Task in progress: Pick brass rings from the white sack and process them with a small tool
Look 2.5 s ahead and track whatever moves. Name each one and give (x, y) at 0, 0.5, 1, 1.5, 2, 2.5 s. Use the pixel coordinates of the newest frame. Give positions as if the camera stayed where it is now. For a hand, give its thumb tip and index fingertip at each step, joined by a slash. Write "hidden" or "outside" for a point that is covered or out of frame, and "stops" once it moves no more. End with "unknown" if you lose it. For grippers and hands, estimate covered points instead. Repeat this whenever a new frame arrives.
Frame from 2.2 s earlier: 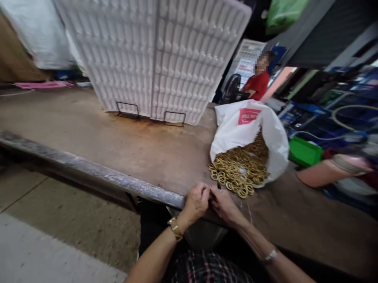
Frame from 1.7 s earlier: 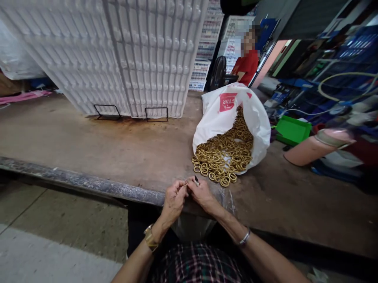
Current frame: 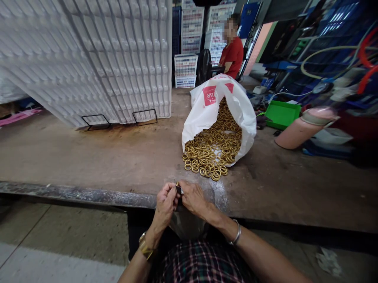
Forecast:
small dark blade tool with white wrap: (180, 190) (178, 189) (186, 180) (189, 179) (182, 189) (181, 190)
right hand: (183, 191)/(179, 190) (183, 186)/(180, 185) (178, 180)/(181, 190) (180, 181)/(184, 190) (186, 192)/(181, 191) (184, 190)/(181, 190)

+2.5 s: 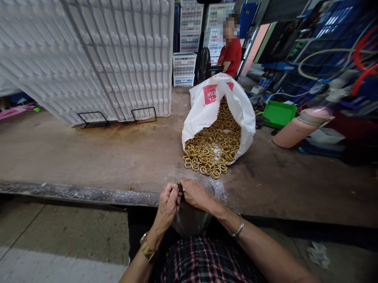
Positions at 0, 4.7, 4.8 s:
small dark blade tool with white wrap: (181, 189) (188, 183) (186, 179)
left hand: (178, 186)/(179, 193) (175, 180)/(177, 186) (175, 182)/(178, 186)
right hand: (184, 189)/(181, 189) (179, 181)/(180, 184) (179, 181)/(181, 188)

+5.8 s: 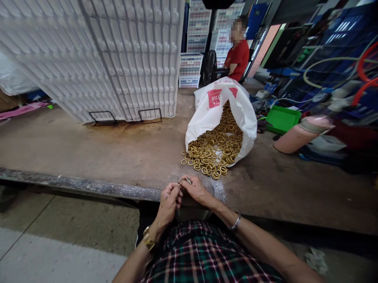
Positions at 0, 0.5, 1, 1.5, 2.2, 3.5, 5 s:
small dark blade tool with white wrap: (188, 180) (184, 184) (182, 186) (182, 188) (187, 181) (187, 175) (181, 169)
small bunch of brass rings: (179, 186) (178, 185) (178, 186) (178, 187) (179, 186) (178, 188) (168, 194)
left hand: (179, 185)/(180, 190) (177, 184)/(178, 190) (178, 185)/(179, 190) (178, 186)/(179, 193) (180, 185)/(182, 192) (178, 186)/(181, 194) (169, 179)/(169, 186)
right hand: (181, 181)/(181, 186) (183, 185)/(180, 186) (185, 189)/(180, 188) (185, 190)/(180, 189) (180, 180)/(182, 188) (192, 178)/(188, 175) (183, 171)/(183, 164)

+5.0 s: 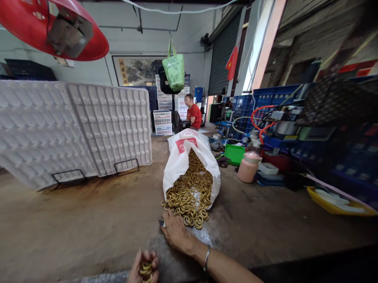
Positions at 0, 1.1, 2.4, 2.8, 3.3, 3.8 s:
small dark blade tool with white wrap: (162, 224) (162, 234) (162, 236) (161, 246) (161, 252) (162, 228)
small bunch of brass rings: (146, 270) (152, 247) (153, 248) (153, 250) stops
left hand: (147, 245)/(148, 256) (151, 246)/(154, 250) (153, 248)/(156, 255) (151, 249)/(155, 256) (153, 250)/(156, 259) (153, 252)/(156, 260)
right hand: (165, 227)/(164, 217) (155, 238)/(159, 250) (155, 240)/(154, 247) (163, 247)/(160, 250) (164, 252)/(160, 254) (168, 228)/(165, 226)

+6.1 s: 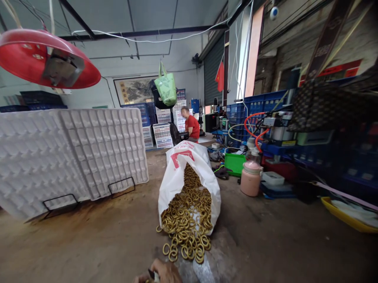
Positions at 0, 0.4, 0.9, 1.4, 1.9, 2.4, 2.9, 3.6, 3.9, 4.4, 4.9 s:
small dark blade tool with white wrap: (154, 275) (157, 273) (157, 278) outside outside hidden hidden (158, 274) outside outside outside
small bunch of brass rings: hidden hidden (103, 241) (106, 242) (107, 241) (108, 244) (107, 246) outside outside outside outside
right hand: outside/(150, 276) (157, 278)/(153, 273) outside/(153, 281) outside outside unknown

